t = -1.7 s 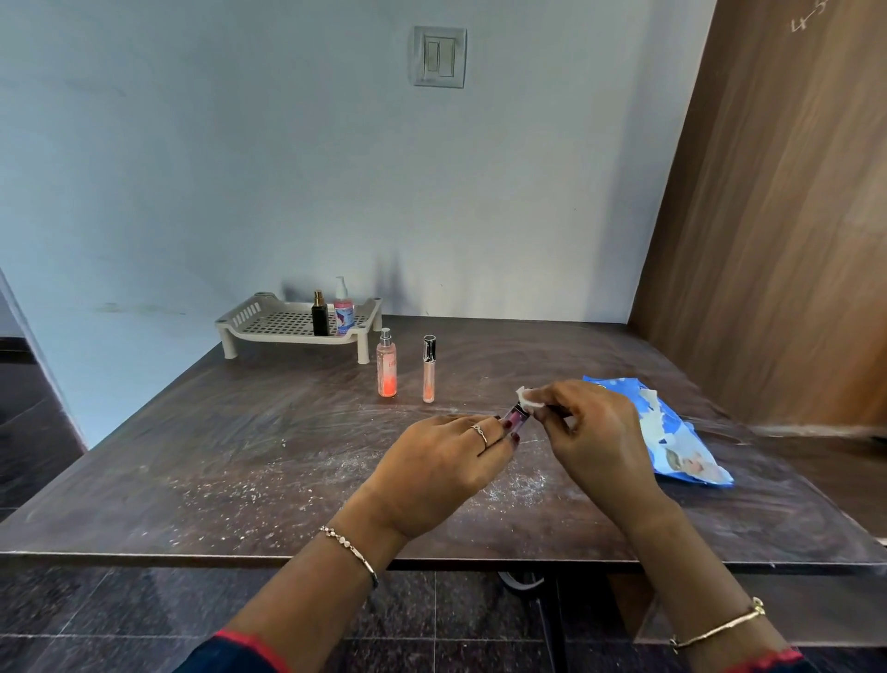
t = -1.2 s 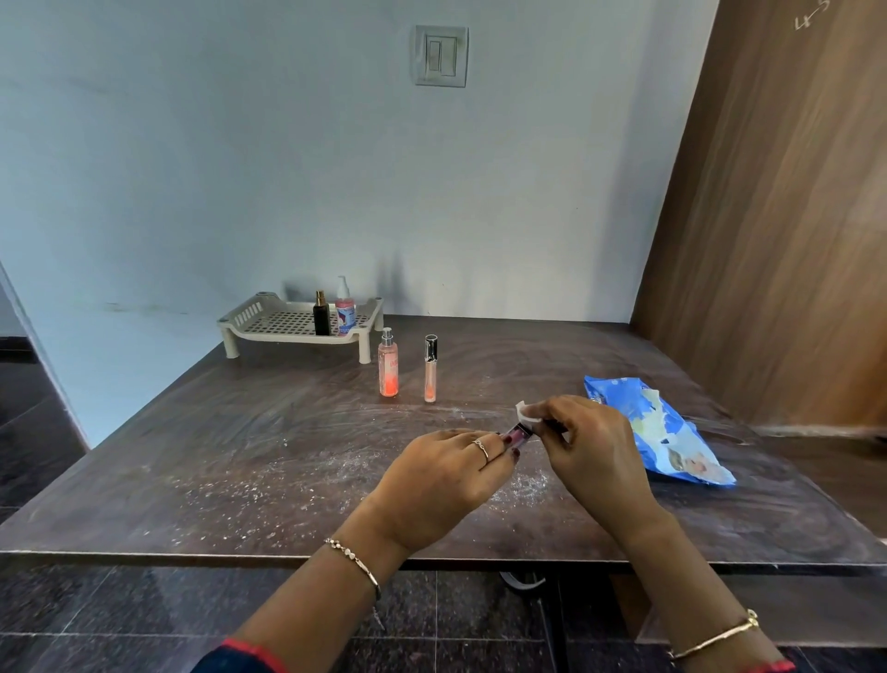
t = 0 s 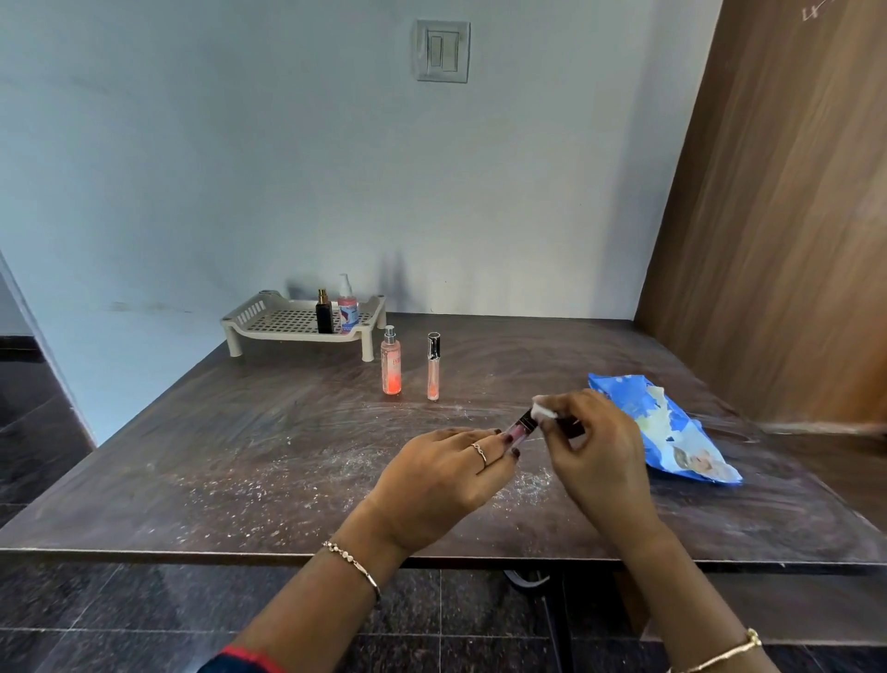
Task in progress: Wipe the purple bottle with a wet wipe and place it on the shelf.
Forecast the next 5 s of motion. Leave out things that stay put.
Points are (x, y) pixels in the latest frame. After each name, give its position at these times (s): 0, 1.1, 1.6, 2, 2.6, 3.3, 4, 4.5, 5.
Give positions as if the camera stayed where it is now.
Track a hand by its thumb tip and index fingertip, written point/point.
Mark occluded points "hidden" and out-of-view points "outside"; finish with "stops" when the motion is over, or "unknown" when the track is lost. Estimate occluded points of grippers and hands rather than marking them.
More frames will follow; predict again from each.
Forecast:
purple lip gloss bottle with black cap: (516, 432) (493, 448) (475, 447) (486, 436) (499, 428) (504, 429) (487, 439) (490, 432) (483, 429)
crumpled white wet wipe: (542, 411) (550, 408) (481, 444) (504, 431) (453, 464) (470, 454) (479, 441) (506, 413) (474, 437)
left hand: (500, 456)/(510, 454) (493, 462)/(483, 446) (488, 457)/(454, 403) (490, 456)/(452, 404) (484, 456)/(468, 420) (494, 459)/(477, 425) (461, 448)/(486, 441) stops
right hand: (539, 416)/(539, 408) (553, 417)/(551, 400) (487, 449)/(481, 437) (500, 436)/(520, 427) (468, 484)/(452, 466) (486, 470)/(471, 460) (495, 458)/(483, 441) (522, 427)/(514, 414) (495, 451)/(480, 446)

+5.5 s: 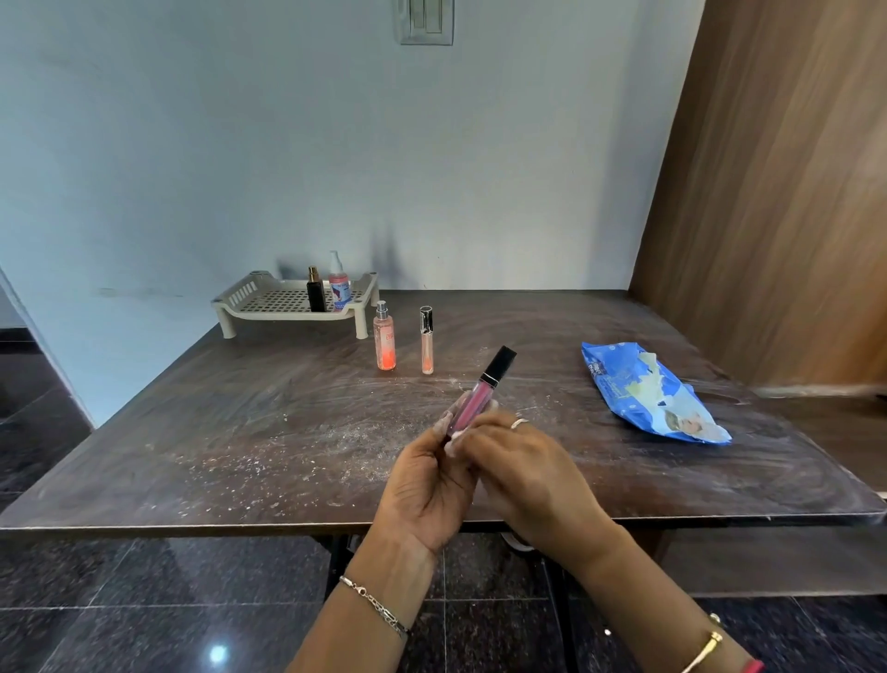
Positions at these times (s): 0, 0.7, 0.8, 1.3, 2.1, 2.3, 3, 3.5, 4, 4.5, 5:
purple lip gloss bottle with black cap: (481, 393) (471, 388) (466, 388) (469, 391) (460, 390) (470, 389) (446, 385) (314, 332) (271, 262) (291, 285) (295, 285)
crumpled white wet wipe: (453, 441) (492, 398) (472, 412) (476, 398) (549, 425) (579, 436) hidden hidden hidden hidden hidden
left hand: (454, 422)/(484, 410) (463, 398)/(499, 399) (468, 394)/(505, 395) (462, 401)/(494, 402) (461, 390)/(485, 387) (476, 394)/(492, 388) (451, 392)/(465, 386) (313, 339)/(327, 337) (250, 314)/(254, 311) (269, 322)/(273, 321) (267, 318)/(269, 315)
right hand: (471, 458)/(456, 452) (497, 406)/(494, 390) (481, 424)/(475, 407) (491, 406)/(481, 392) (542, 429)/(555, 409) (582, 445)/(586, 434) (444, 344)/(448, 328) (304, 297)/(315, 289) (264, 234)/(270, 231) (284, 255)/(289, 255) (281, 249)/(294, 239)

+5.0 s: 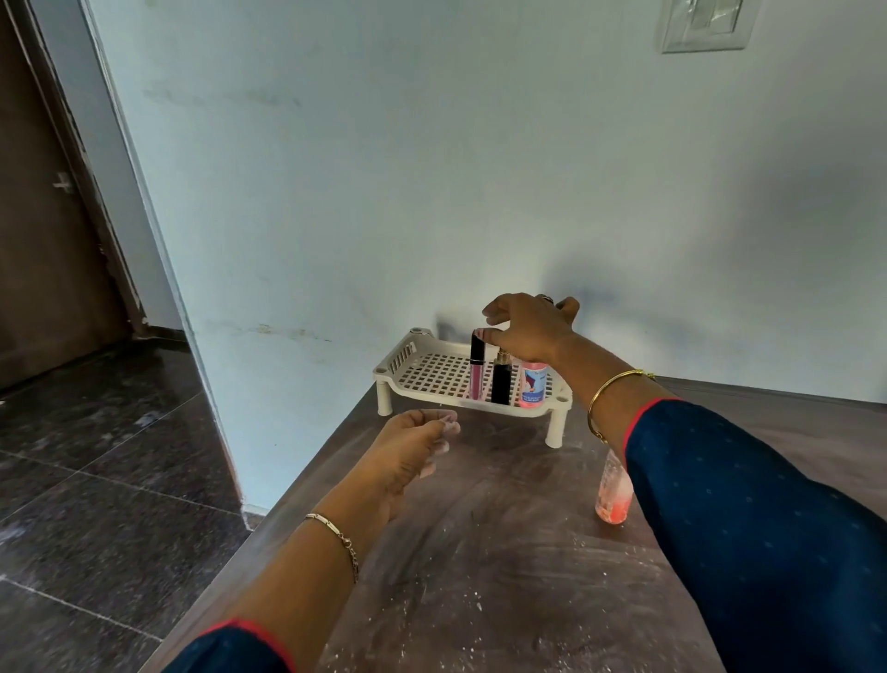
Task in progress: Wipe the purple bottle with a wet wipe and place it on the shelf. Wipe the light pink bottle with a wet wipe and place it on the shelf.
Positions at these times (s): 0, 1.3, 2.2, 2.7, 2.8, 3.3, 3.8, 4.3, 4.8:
slim light pink bottle with black cap: (719, 515) (719, 515) (721, 514) outside outside outside outside outside outside
left hand: (458, 425)/(459, 420) (720, 480)/(719, 474) (736, 460)/(722, 455) outside outside outside outside outside outside/(866, 653)
right hand: (476, 323)/(487, 307) (812, 461)/(799, 451) (860, 511)/(842, 500) outside outside outside outside outside outside

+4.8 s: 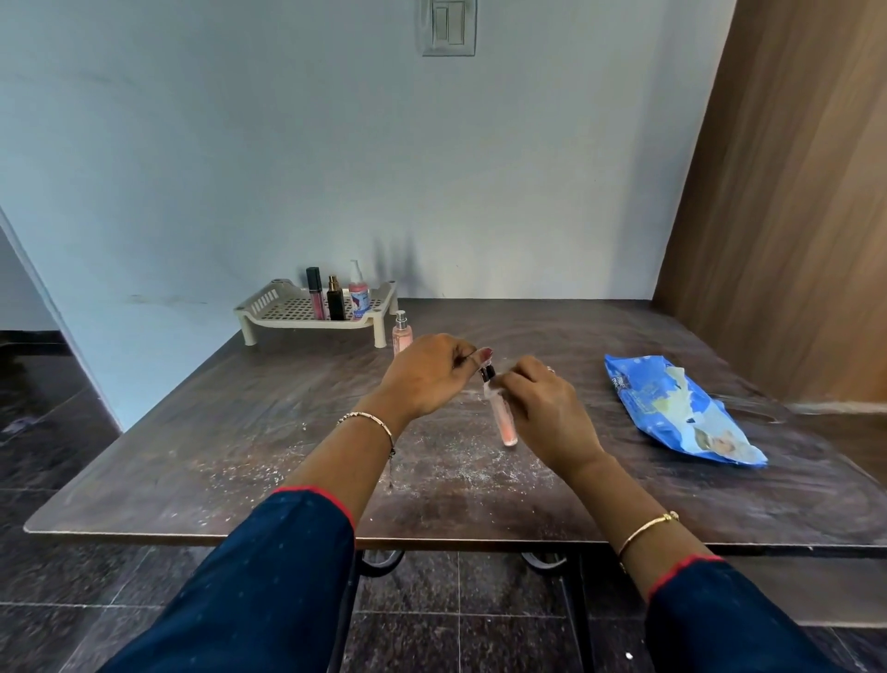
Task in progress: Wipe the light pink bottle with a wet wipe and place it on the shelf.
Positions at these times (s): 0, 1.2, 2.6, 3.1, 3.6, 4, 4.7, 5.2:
slim light pink bottle with black cap: (498, 404) (514, 409) stops
crumpled white wet wipe: (491, 389) (517, 408) (522, 370) (512, 446) (526, 374) (526, 368) (516, 374) (506, 440)
left hand: (491, 349)/(468, 380) (531, 368)/(509, 365) (511, 367)/(506, 365) (515, 373)/(509, 364) (517, 371)/(514, 367) (521, 367)/(517, 361) (512, 364)/(517, 363) (515, 362)/(516, 358)
right hand: (506, 396)/(497, 383) (534, 423)/(520, 406) (525, 383)/(520, 373) (529, 446)/(518, 444) (533, 394)/(529, 385) (527, 385)/(523, 375) (522, 390)/(518, 379) (527, 440)/(519, 444)

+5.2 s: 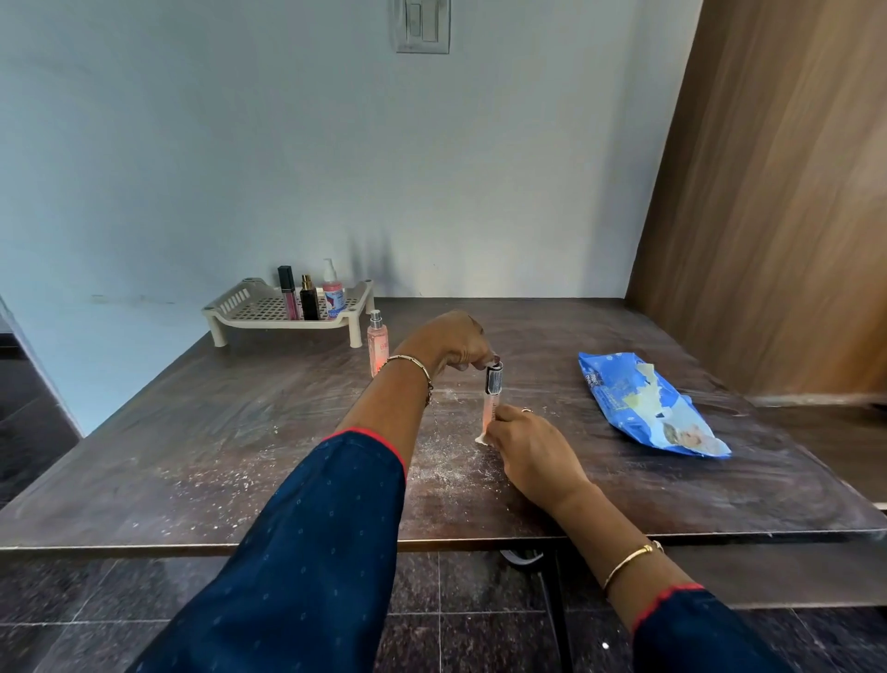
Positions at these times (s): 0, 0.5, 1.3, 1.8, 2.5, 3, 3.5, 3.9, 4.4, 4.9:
crumpled white wet wipe: (482, 438) (501, 369) (502, 372) (493, 372) (491, 367) (487, 398) (478, 430) (489, 370) (488, 392) (492, 383)
right hand: (502, 438)/(494, 442) (507, 375)/(508, 379) (518, 380)/(512, 373) (510, 378)/(503, 365) (509, 372)/(501, 361) (496, 416)/(483, 405) (495, 440)/(480, 431) (498, 393)/(488, 386) (497, 416)/(485, 403) (495, 406)/(489, 398)

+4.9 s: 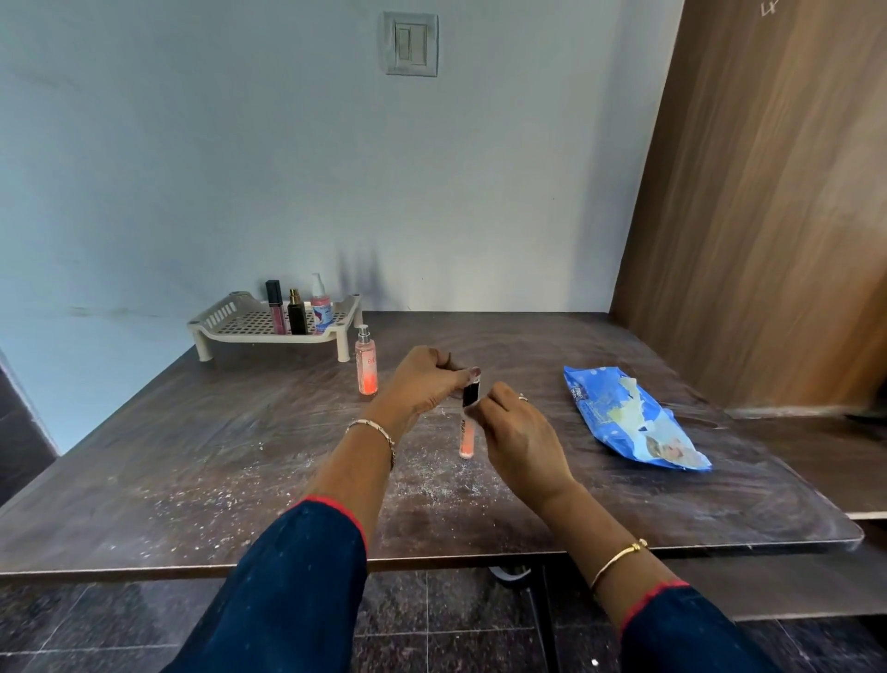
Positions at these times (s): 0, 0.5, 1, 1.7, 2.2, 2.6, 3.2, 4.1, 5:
slim light pink bottle with black cap: (468, 418) (467, 415) (478, 434) (446, 477) (448, 447) (458, 448) (449, 438) (445, 435) (415, 433)
crumpled white wet wipe: (478, 398) (494, 421) (499, 400) (467, 443) (483, 411) (463, 409) (450, 443) (446, 425) (422, 481)
left hand: (479, 375)/(470, 380) (489, 426)/(480, 417) (489, 440)/(487, 424) (470, 472)/(464, 460) (459, 458)/(457, 442) (474, 462)/(464, 464) (446, 436)/(464, 435) (456, 445)/(466, 426) (412, 428)/(414, 422)
right hand: (482, 421)/(476, 413) (510, 424)/(497, 414) (522, 406)/(510, 386) (487, 460)/(477, 445) (503, 415)/(489, 399) (488, 417)/(468, 402) (467, 469)/(450, 446) (457, 439)/(451, 425) (432, 514)/(418, 502)

